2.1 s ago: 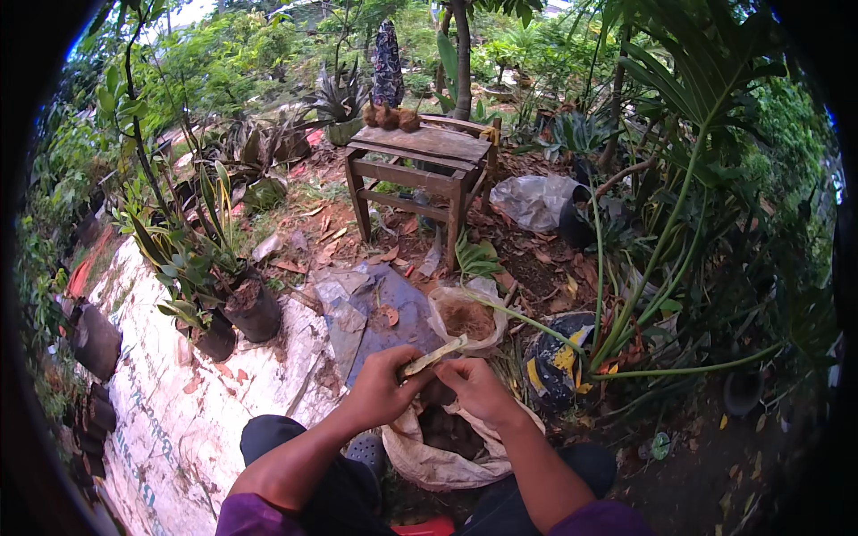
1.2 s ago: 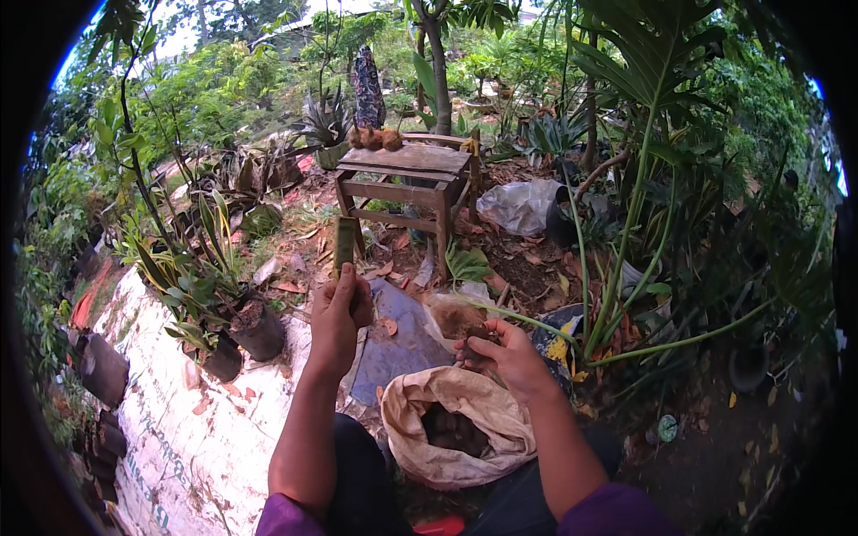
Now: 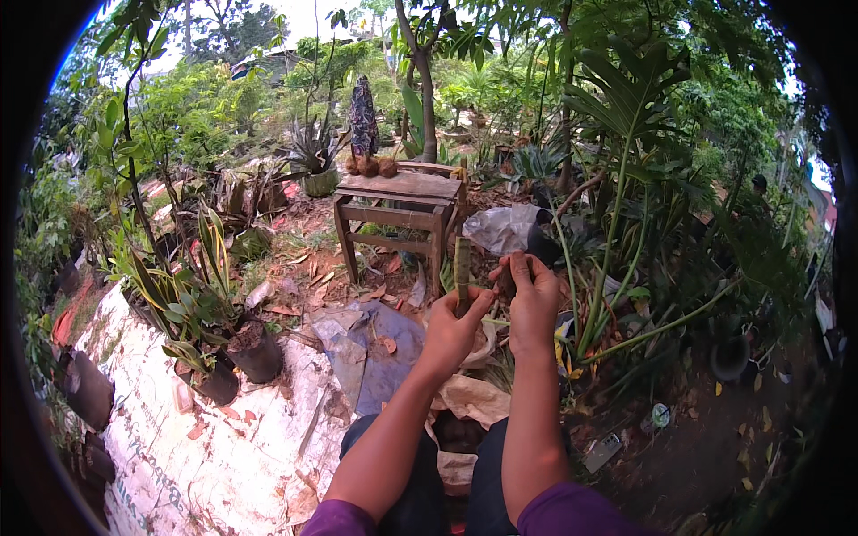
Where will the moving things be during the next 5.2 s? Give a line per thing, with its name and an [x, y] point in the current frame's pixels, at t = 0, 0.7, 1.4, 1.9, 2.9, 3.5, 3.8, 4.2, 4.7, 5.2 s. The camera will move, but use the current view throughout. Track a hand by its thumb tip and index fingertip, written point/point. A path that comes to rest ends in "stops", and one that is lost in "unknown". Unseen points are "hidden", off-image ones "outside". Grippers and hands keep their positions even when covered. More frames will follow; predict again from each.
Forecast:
green snake plant leaf cutting: [463, 272] [484, 276] [452, 267] [440, 265] [436, 263] [444, 265] [437, 264] [444, 265] [456, 269] [438, 262]
dark brown lump of soil: [507, 280] [515, 286] [482, 291] [477, 293] [471, 288] [472, 283] [467, 285] [471, 290] [484, 290] [467, 283]
left hand: [490, 296]/[488, 302] [508, 300]/[508, 306] [473, 283]/[476, 300] [470, 282]/[466, 296] [462, 279]/[458, 291] [469, 278]/[468, 290] [461, 276]/[462, 286] [465, 280]/[466, 291] [479, 285]/[478, 294] [460, 282]/[460, 288]
right hand: [517, 251]/[504, 262] [513, 264]/[506, 274] [487, 279]/[486, 286] [483, 273]/[469, 286] [484, 272]/[468, 297] [481, 273]/[467, 284] [480, 272]/[456, 283] [481, 273]/[466, 285] [496, 274]/[485, 265] [481, 288]/[475, 263]

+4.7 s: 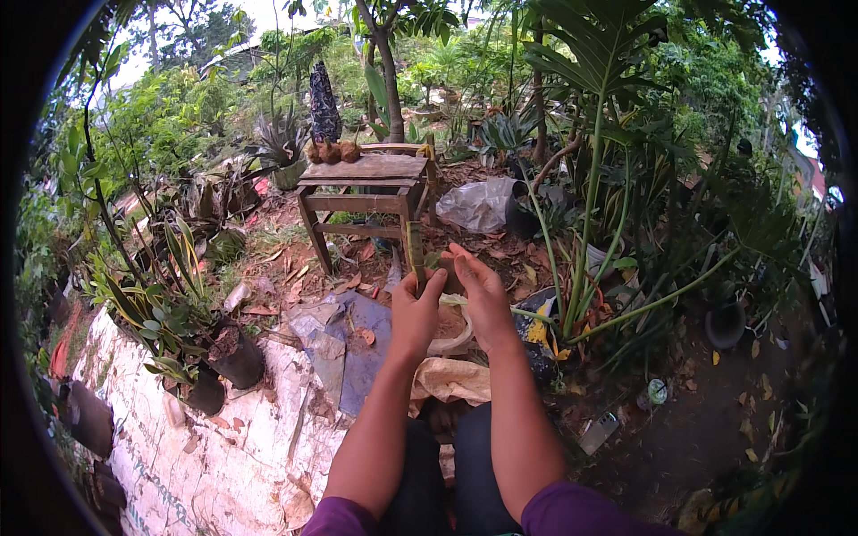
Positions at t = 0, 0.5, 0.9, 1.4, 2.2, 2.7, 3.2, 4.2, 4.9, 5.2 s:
green snake plant leaf cutting: [416, 255] [394, 249] [388, 249] [383, 259] [419, 230] [426, 231] [418, 234] [454, 246] [426, 250] [434, 244]
dark brown lump of soil: [449, 275] [429, 269] [441, 258] [483, 252] [445, 262] [429, 274] [424, 278] [424, 271] [414, 278] [419, 278]
left hand: [442, 271]/[442, 280] [420, 269]/[422, 275] [412, 261]/[422, 271] [406, 271]/[413, 248] [428, 269]/[420, 254] [420, 265]/[415, 249] [418, 272]/[415, 261] [426, 268]/[421, 248] [395, 267]/[412, 261] [404, 266]/[417, 264]
right hand: [460, 257]/[449, 247] [445, 273]/[438, 246] [457, 260]/[456, 246] [483, 259]/[481, 250] [459, 263]/[455, 259] [437, 268]/[433, 265] [430, 273]/[426, 266] [436, 267]/[420, 268] [407, 274]/[404, 303] [417, 276]/[413, 294]

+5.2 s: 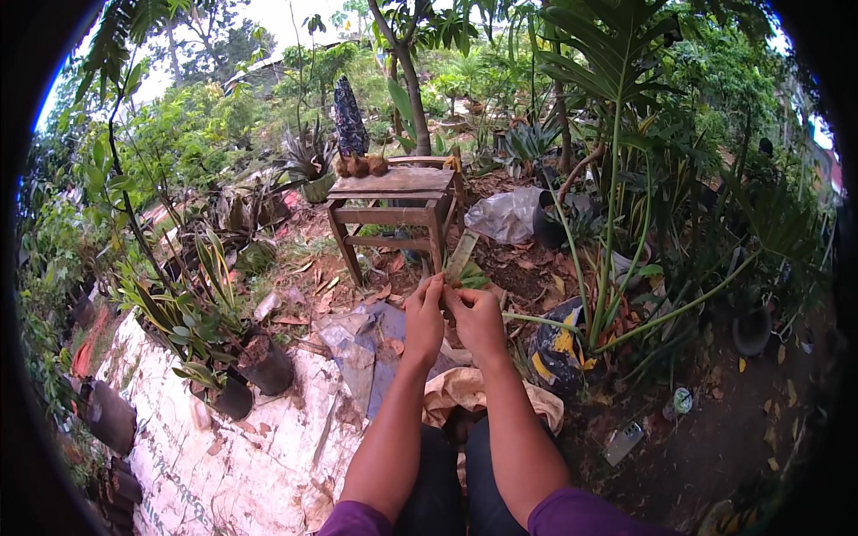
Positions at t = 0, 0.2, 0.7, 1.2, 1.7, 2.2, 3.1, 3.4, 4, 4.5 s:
green snake plant leaf cutting: [461, 256] [424, 261] [405, 263] [414, 268] [423, 265] [434, 266] [411, 266] [413, 258] [404, 258] [405, 263]
dark brown lump of soil: [446, 289] [451, 296] [438, 294] hidden hidden hidden [428, 292] [430, 296] [432, 302] hidden
left hand: [432, 278]/[445, 276] [442, 279]/[457, 279] [425, 277]/[435, 281] [452, 276]/[443, 293] [452, 282]/[454, 291] [453, 282]/[454, 302] [451, 276]/[443, 293] [435, 269]/[441, 297] [427, 268]/[441, 284] [440, 284]/[435, 266]
right hand: [444, 287]/[440, 305] [452, 289]/[454, 291] [462, 282]/[460, 282] [503, 262]/[487, 289] [497, 263]/[491, 292] [498, 263]/[497, 293] [487, 279]/[486, 291] [488, 282]/[489, 294] stops

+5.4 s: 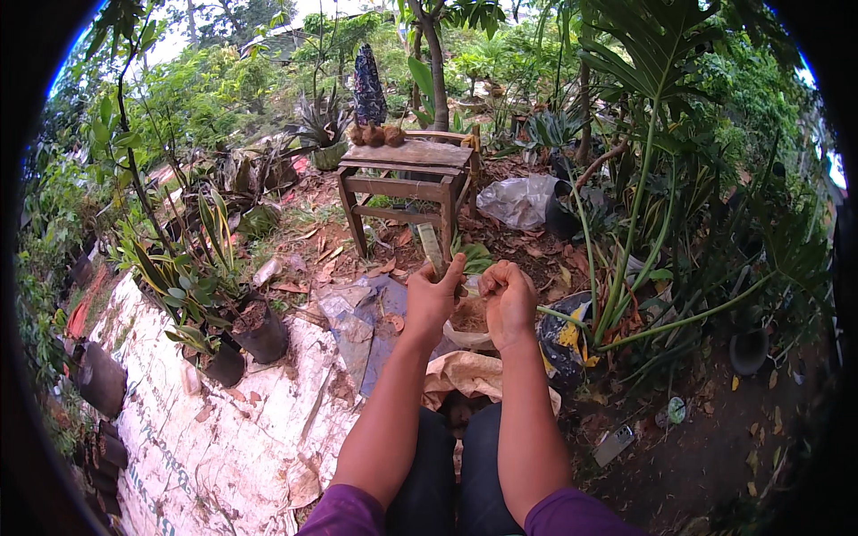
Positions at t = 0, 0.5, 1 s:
green snake plant leaf cutting: [432, 251] [458, 237] [478, 244]
left hand: [461, 253]/[456, 271] [465, 250]/[466, 279] [455, 253]/[467, 255]
right hand: [499, 266]/[502, 282] [492, 266]/[489, 277] [492, 257]/[478, 267]

